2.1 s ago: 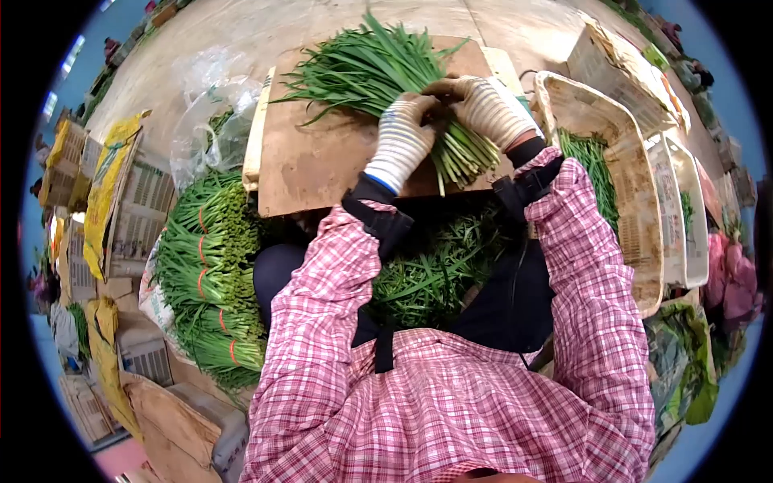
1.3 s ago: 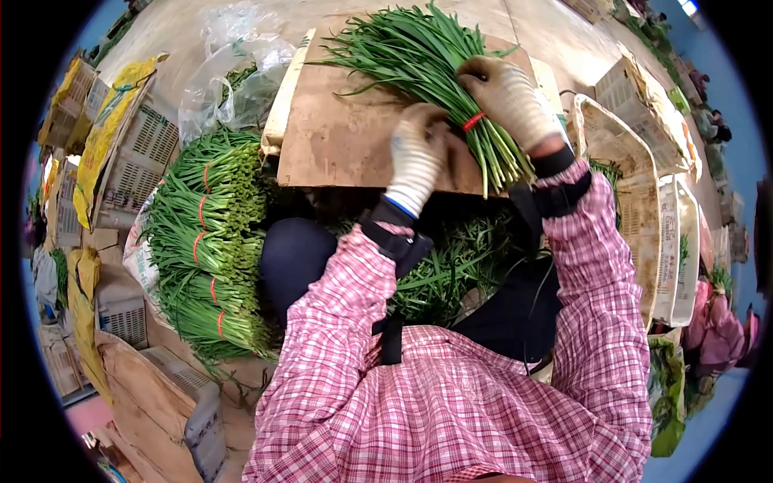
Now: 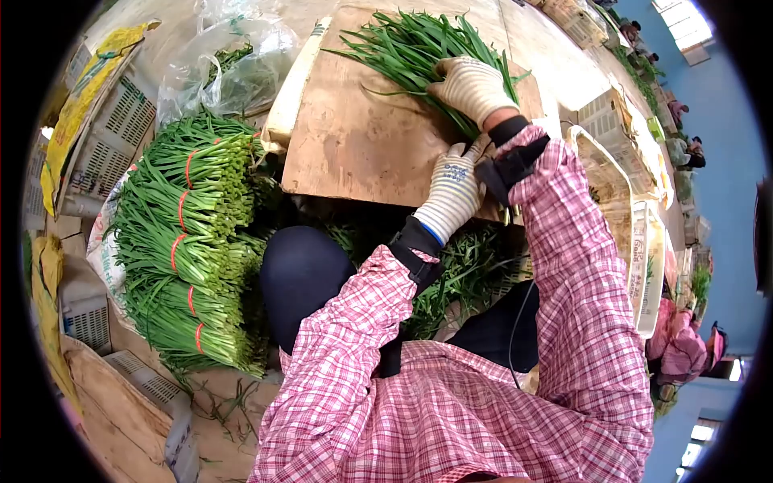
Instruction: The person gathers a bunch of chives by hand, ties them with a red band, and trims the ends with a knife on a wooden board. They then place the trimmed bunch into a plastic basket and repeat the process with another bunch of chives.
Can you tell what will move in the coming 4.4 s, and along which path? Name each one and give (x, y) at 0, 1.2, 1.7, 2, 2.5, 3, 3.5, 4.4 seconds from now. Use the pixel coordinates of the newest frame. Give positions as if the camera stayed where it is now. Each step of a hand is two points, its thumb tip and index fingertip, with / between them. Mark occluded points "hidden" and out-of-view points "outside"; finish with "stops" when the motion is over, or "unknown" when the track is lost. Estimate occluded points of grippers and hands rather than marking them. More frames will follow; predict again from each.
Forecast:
large chive bunch tied with red band: (444, 75) (471, 99) (485, 106) (485, 101) (436, 109) stops
cleaver with black handle: hidden (579, 173) (557, 167) (578, 170) (575, 195) (546, 179) (534, 161) (555, 168)
left hand: (480, 183)/(489, 151) (437, 128)/(433, 106) (475, 171)/(549, 150) (504, 162)/(539, 141) (493, 181)/(498, 134) (497, 178)/(496, 140) (492, 166)/(493, 141) (467, 185)/(501, 121)
right hand: (431, 86)/(442, 73) (554, 241)/(548, 224) (554, 199)/(559, 186) (570, 196)/(580, 173) (554, 234)/(554, 216) (520, 216)/(530, 200) (507, 210)/(503, 207) (544, 189)/(546, 183)

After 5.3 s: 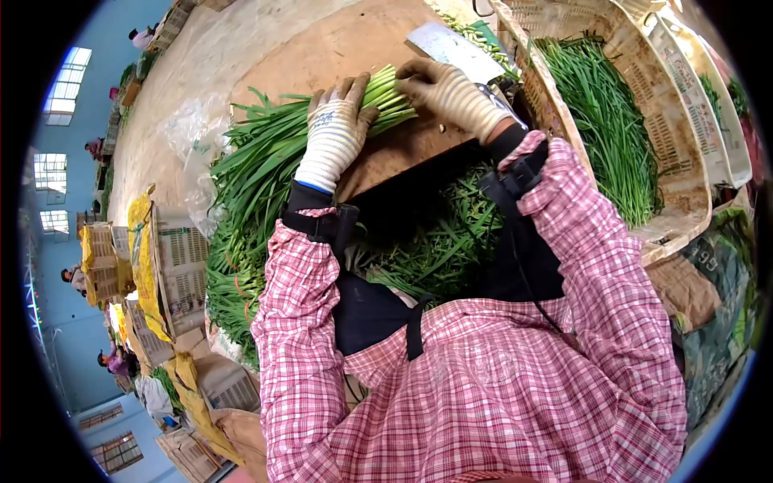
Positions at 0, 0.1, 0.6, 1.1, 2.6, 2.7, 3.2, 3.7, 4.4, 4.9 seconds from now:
large chive bunch tied with red band: (300, 127) (299, 127) (299, 126) (304, 122) (299, 128) (298, 128) (286, 136) (280, 143) (373, 187) (371, 183)
left hand: (370, 109)/(366, 74) (370, 111)/(366, 75) (370, 112)/(365, 73) (386, 121)/(369, 72) (390, 122)/(370, 70) (389, 123)/(369, 70) (361, 148)/(336, 90) (307, 214)/(298, 194) (405, 212)/(414, 195) (413, 218)/(407, 195)
right hand: (401, 86)/(401, 76) (407, 85)/(409, 77) (415, 68)/(412, 76) (426, 82)/(426, 83) (404, 86)/(403, 81) (394, 90)/(396, 81) (383, 137)/(366, 70) (360, 122)/(343, 78) (430, 195)/(424, 175) (483, 284)/(481, 264)

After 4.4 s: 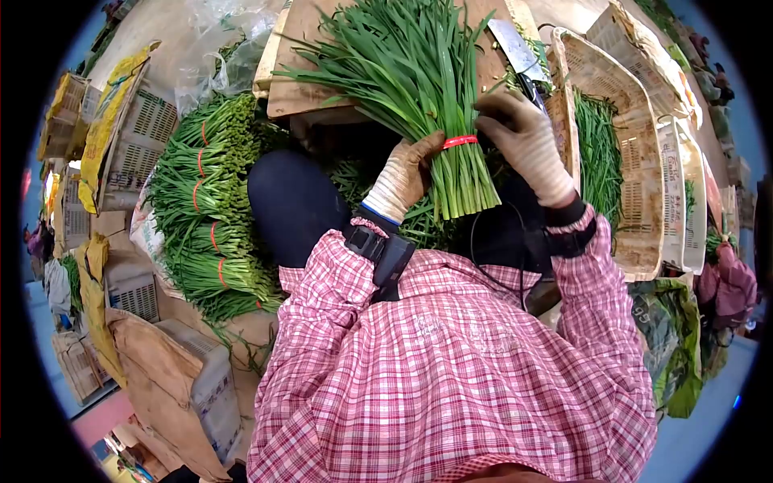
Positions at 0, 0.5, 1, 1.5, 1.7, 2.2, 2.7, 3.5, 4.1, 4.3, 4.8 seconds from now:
large chive bunch tied with red band: (429, 94) (426, 94) (435, 100) (162, 124) (121, 224) (195, 217) (189, 251) stops
left hand: (437, 132)/(444, 126) (439, 142)/(433, 127) (468, 168)/(442, 122) (137, 206)/(156, 155) (92, 258)/(102, 225) (192, 225)/(200, 214) (211, 250)/(209, 242) (152, 177)/(151, 177) (394, 55)/(394, 27) (489, 99)/(486, 71) (574, 247)/(583, 232)
right hand: (478, 119)/(480, 104) (521, 187)/(510, 182) (478, 147)/(464, 134) (298, 113)/(302, 65) (319, 125)/(318, 96) (300, 142)/(310, 128) (327, 128)/(322, 118) (503, 319)/(504, 321) (498, 322)/(499, 318) (507, 323)/(504, 321) (522, 309)/(523, 307)

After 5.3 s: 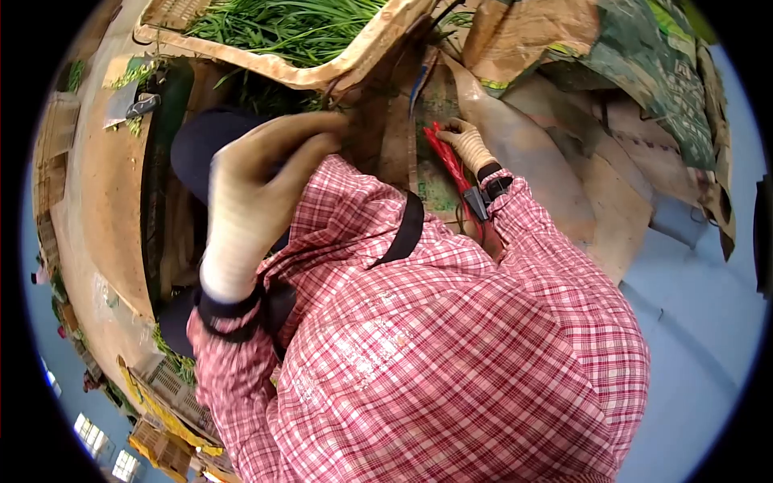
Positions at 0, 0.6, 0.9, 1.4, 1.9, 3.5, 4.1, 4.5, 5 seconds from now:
cleaver with black handle: (127, 107) (127, 107) (127, 107) (127, 107) (127, 107) (127, 107) (127, 107) (127, 107) (127, 66)
single red tie strip: hidden hidden hidden (263, 96) (80, 268) (118, 284) (111, 242) (121, 218) (133, 217)
bundle of red tie strips: (457, 169) (447, 194) (434, 194) (446, 151) hidden hidden hidden hidden (400, 167)
left hand: (328, 138)/(335, 120) (417, 167)/(414, 165) (415, 174)/(412, 164) (191, 157)/(197, 151) (100, 342)/(90, 306) (113, 364)/(106, 348) (109, 307)/(108, 293) (122, 262)/(122, 256) (119, 269)/(120, 263)
right hand: (437, 134)/(438, 129) (428, 177)/(425, 168) (415, 177)/(411, 168) (441, 190)/(445, 183) (63, 240)/(72, 256) (100, 200)/(110, 185) (84, 185)/(84, 185) (105, 185)/(99, 179) (148, 89)/(146, 85)

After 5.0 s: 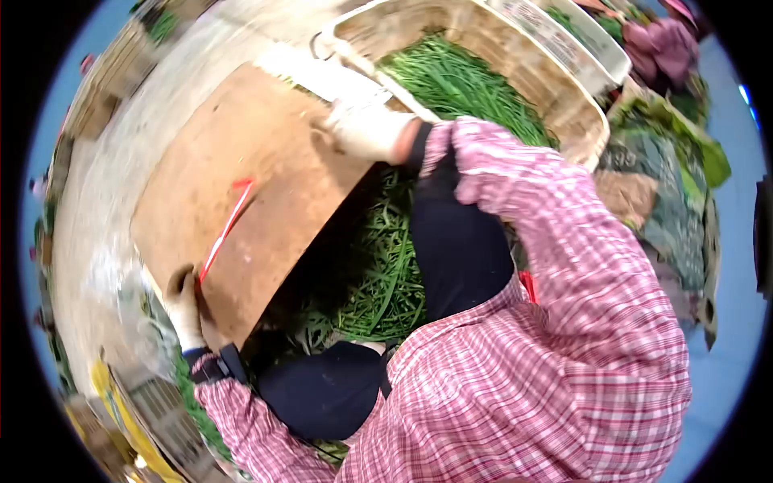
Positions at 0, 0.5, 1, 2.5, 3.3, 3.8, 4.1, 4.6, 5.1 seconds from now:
cleaver with black handle: (332, 82) hidden hidden (293, 139) stops
single red tie strip: (226, 229) (229, 261) stops
small loose bunch of chives: hidden hidden hidden (489, 139) (478, 156) (486, 146) (486, 157) (496, 134) (493, 120)
left hand: (190, 274)/(191, 268) (318, 214)/(323, 200) (374, 183)/(366, 179) (196, 297)/(187, 282) (219, 302)/(208, 283) (237, 302)/(233, 278) (376, 243)/(391, 201) (524, 174)/(556, 132) (506, 142)/(504, 122)
right hand: (356, 127)/(349, 120) (371, 119)/(358, 110) (461, 140)/(453, 138) (524, 164)/(534, 159) (512, 202)/(521, 182) (521, 182)/(526, 160) (527, 191)/(526, 164) (550, 173)/(545, 161) (500, 120)/(505, 91)

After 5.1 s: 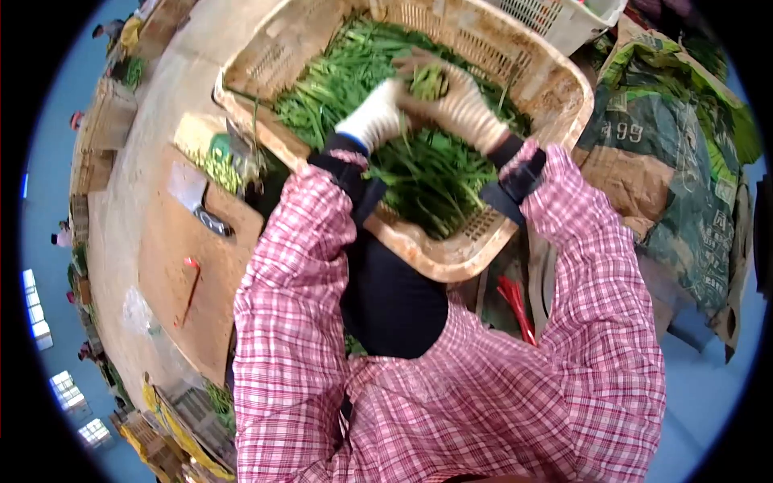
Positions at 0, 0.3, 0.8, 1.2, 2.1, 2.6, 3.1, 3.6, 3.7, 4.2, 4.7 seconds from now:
small loose bunch of chives: (417, 97) (431, 57) (270, 102) (277, 337) (281, 386) (275, 377) (275, 386) (274, 389) (275, 393) (274, 393) (275, 385)
left hand: (434, 120)/(435, 94) (291, 96)/(277, 53) unknown
right hand: (401, 106)/(404, 66) outside (62, 116)/(63, 128) (209, 265)/(207, 269) (278, 309)/(266, 306) (277, 316)/(265, 298) (286, 321)/(284, 315) (267, 275)/(267, 264) (263, 313)/(257, 292) (283, 239)/(279, 223) (269, 319)/(271, 304)

